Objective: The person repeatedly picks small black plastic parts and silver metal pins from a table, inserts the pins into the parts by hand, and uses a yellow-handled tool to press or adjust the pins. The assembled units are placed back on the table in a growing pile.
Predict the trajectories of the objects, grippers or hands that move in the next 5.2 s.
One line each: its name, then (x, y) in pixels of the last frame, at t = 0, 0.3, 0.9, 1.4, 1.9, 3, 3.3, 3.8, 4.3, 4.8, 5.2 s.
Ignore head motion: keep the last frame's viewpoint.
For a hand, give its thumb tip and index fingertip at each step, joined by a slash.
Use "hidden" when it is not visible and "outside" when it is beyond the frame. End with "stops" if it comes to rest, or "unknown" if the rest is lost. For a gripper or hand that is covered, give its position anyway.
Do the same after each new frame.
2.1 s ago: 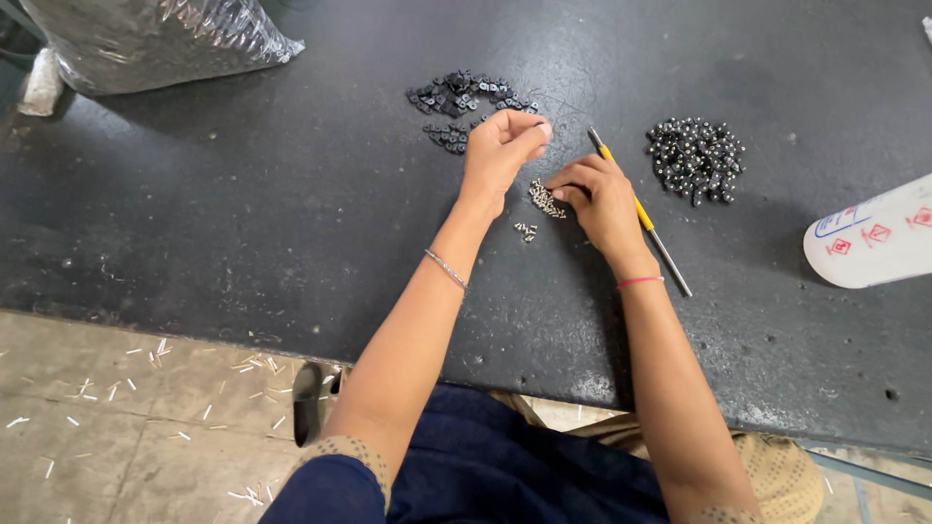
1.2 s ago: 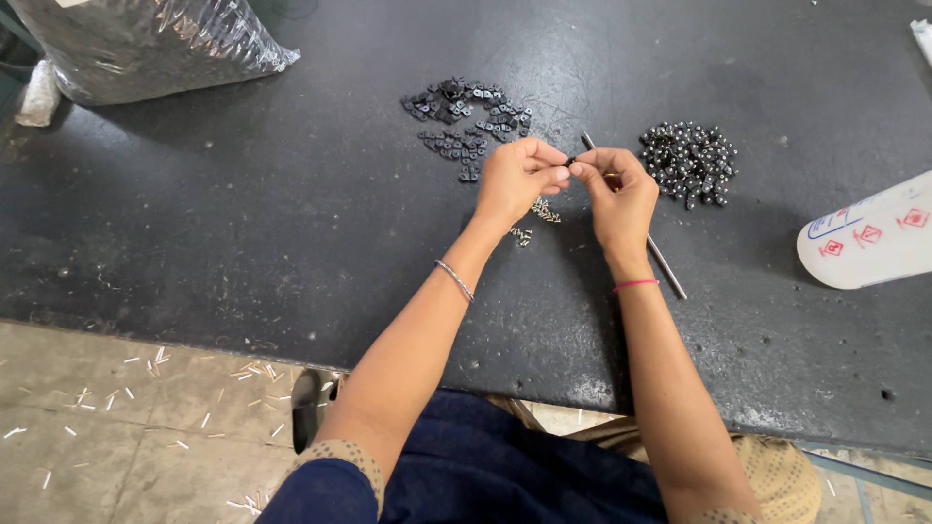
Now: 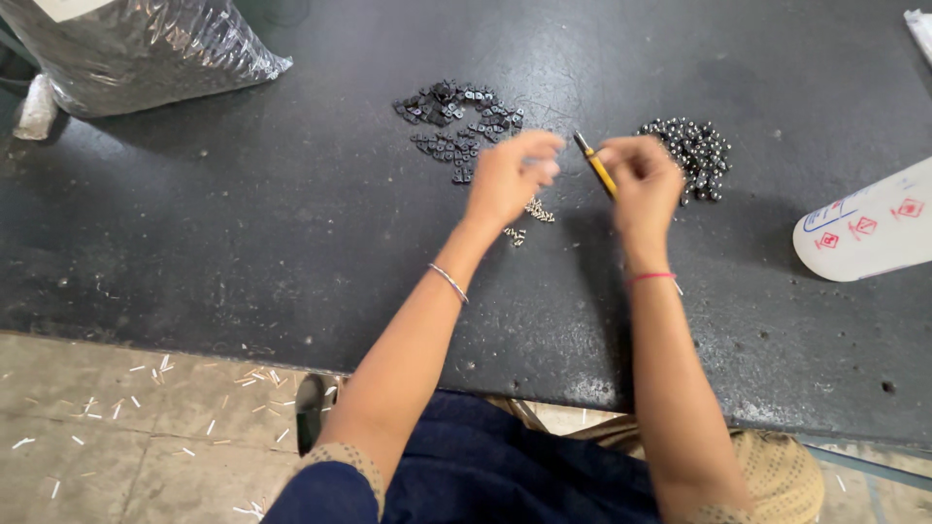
small black plastic part: hidden hidden hidden (532, 150) (558, 159) (543, 127) (523, 119) (555, 149) (562, 159) (568, 171) (567, 170)
left hand: (546, 166)/(554, 144) (478, 130)/(480, 121) (508, 155)/(510, 148) (534, 157)/(531, 141) (554, 167)/(548, 156) (537, 136)/(534, 127) (527, 125)/(524, 122) (550, 160)/(545, 150) (558, 167)/(553, 159) (562, 176)/(560, 167) (562, 173)/(560, 164)
right hand: (607, 155)/(610, 151) (666, 140)/(676, 127) (542, 193)/(539, 178) (557, 170)/(562, 168) (566, 160)/(574, 156) (542, 182)/(536, 166) (534, 188)/(526, 178) (571, 159)/(575, 157) (570, 161)/(576, 158) (574, 170)/(577, 166) (571, 169)/(574, 164)

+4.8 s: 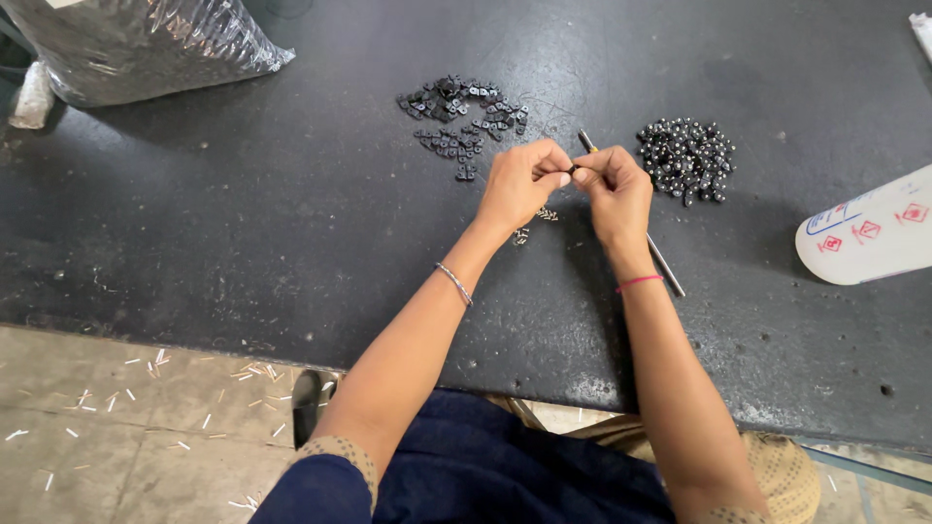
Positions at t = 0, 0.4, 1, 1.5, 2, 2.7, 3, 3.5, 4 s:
small black plastic part: hidden hidden hidden hidden hidden hidden hidden (479, 91) (507, 110)
left hand: (566, 176)/(564, 166) (567, 173)/(564, 164) (576, 177)/(577, 167) (471, 117)/(480, 99) (513, 150)/(514, 131) (521, 104)/(524, 98) (509, 121)/(509, 122) (467, 95)/(468, 90) (495, 116)/(497, 109)
right hand: (578, 170)/(581, 166) (575, 168)/(578, 164) (582, 164)/(591, 167) (670, 142)/(682, 132) (579, 164)/(580, 158) (573, 156)/(576, 152) (562, 168)/(565, 160) (492, 225)/(500, 187) (542, 172)/(546, 165)

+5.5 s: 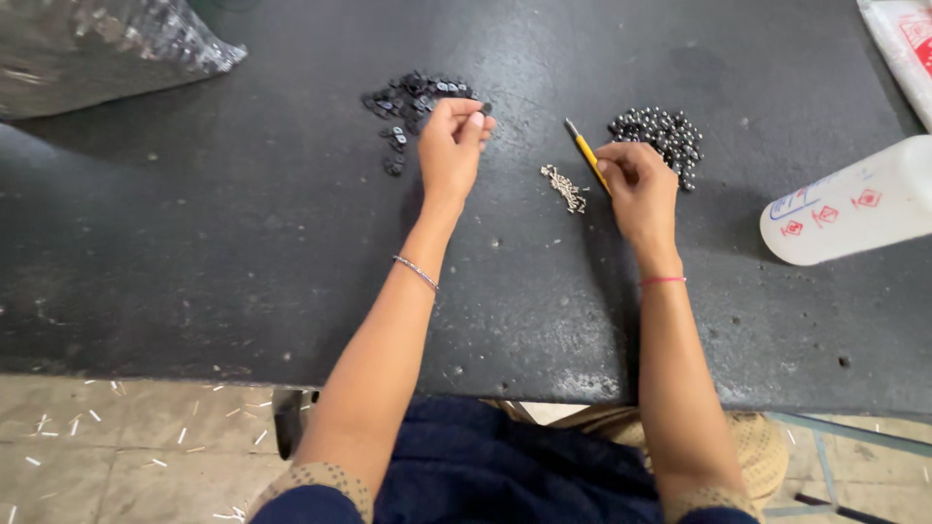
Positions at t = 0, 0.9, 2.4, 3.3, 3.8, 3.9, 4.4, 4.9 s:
small black plastic part: (486, 108) (543, 153) (566, 167) (566, 145) (534, 128) (536, 129) (533, 138) (530, 131)
left hand: (477, 117)/(479, 110) (538, 159)/(544, 147) (554, 170)/(557, 162) (558, 153)/(559, 146) (534, 137)/(539, 128) (535, 140)/(540, 133) (535, 148)/(535, 146) (529, 140)/(529, 137)
right hand: (601, 167)/(603, 156) (592, 195)/(594, 180) (574, 170)/(580, 164) (586, 158)/(589, 147) (582, 189)/(582, 173) (579, 190)/(578, 175) (577, 186)/(578, 175) (573, 178)/(572, 167)

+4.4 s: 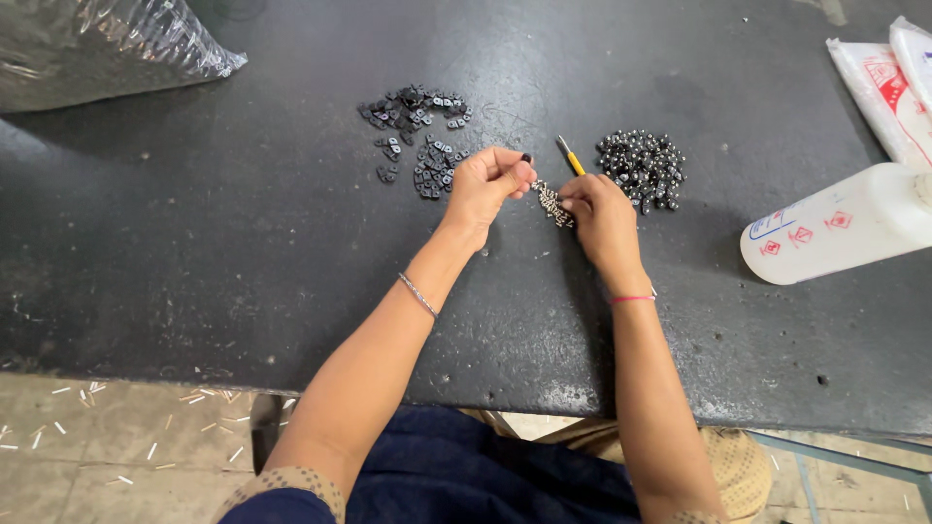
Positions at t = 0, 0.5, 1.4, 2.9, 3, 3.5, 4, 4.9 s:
small black plastic part: (526, 157) (522, 150) (527, 160) (545, 178) (547, 178) (548, 187) (545, 193) (518, 158)
left hand: (527, 166)/(528, 164) (522, 158)/(522, 156) (526, 167)/(530, 161) (536, 180)/(537, 176) (538, 181)/(538, 178) (541, 190)/(541, 186) (541, 200)/(537, 197) (521, 170)/(527, 152)
right hand: (567, 204)/(568, 193) (563, 196)/(563, 185) (572, 208)/(571, 192) (553, 184)/(559, 182) (553, 185)/(559, 183) (554, 190)/(559, 176) (549, 195)/(552, 194) (598, 189)/(602, 185)

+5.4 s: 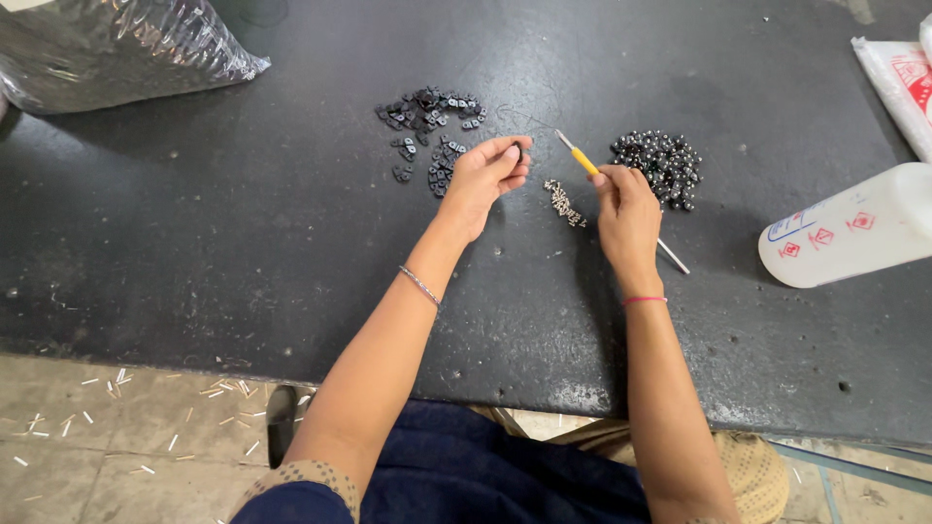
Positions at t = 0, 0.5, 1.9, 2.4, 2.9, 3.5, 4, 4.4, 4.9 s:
yellow-handled metal tool: (622, 201) (617, 205) (601, 203) (615, 203) (618, 202) (616, 209) stops
small black plastic part: (520, 147) (523, 158) (553, 186) (517, 155) (518, 153) (519, 167) stops
left hand: (514, 151)/(528, 145) (516, 156)/(527, 149) (546, 192)/(552, 183) (512, 159)/(521, 149) (514, 157)/(520, 150) (519, 173)/(521, 162) stops
right hand: (600, 175)/(599, 175) (589, 177)/(593, 172) (560, 191)/(568, 179) (576, 184)/(581, 173) (571, 188)/(579, 175) (582, 188)/(578, 186) (578, 190)/(579, 189) (584, 188)/(581, 190) (577, 196)/(577, 184)

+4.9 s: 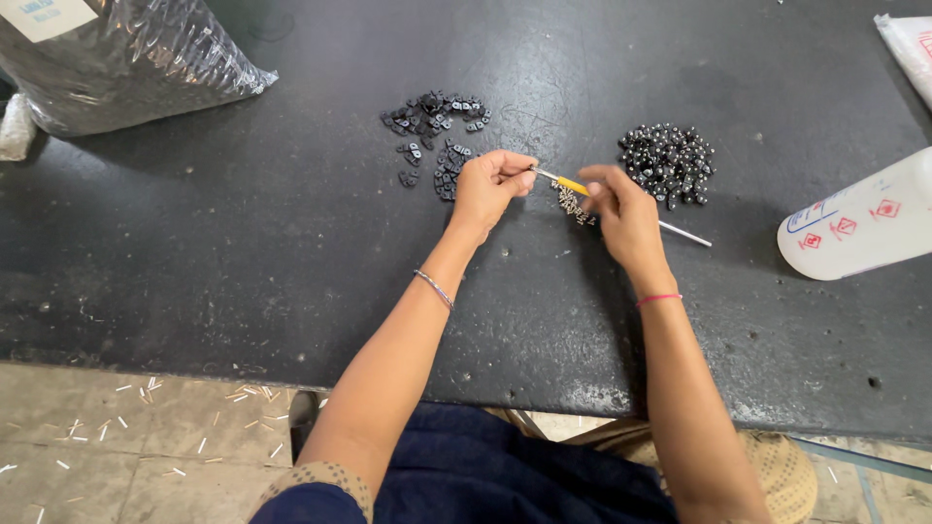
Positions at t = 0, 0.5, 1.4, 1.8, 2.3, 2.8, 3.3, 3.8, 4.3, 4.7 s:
yellow-handled metal tool: (622, 207) (619, 207) (620, 209) (648, 215) (627, 229) stops
small black plastic part: (533, 167) (532, 167) (533, 168) (536, 171) (593, 176) hidden hidden hidden hidden hidden
small black plastic part: hidden hidden hidden hidden hidden hidden hidden (525, 173) (538, 189) (541, 182)
left hand: (531, 176)/(534, 162) (530, 176)/(533, 163) (531, 174)/(534, 163) (532, 175)/(540, 161) (541, 182)/(535, 155) (441, 141)/(436, 131) (471, 169)/(472, 162) (523, 178)/(511, 175) (536, 195)/(528, 187) (543, 192)/(534, 182)
right hand: (586, 192)/(586, 180) (582, 197)/(588, 182) (591, 187)/(587, 189) (619, 178)/(623, 167) (604, 179)/(603, 171) (645, 173)/(644, 156) (598, 189)/(593, 178) (571, 198)/(569, 185) (563, 199)/(563, 191) (583, 194)/(580, 182)

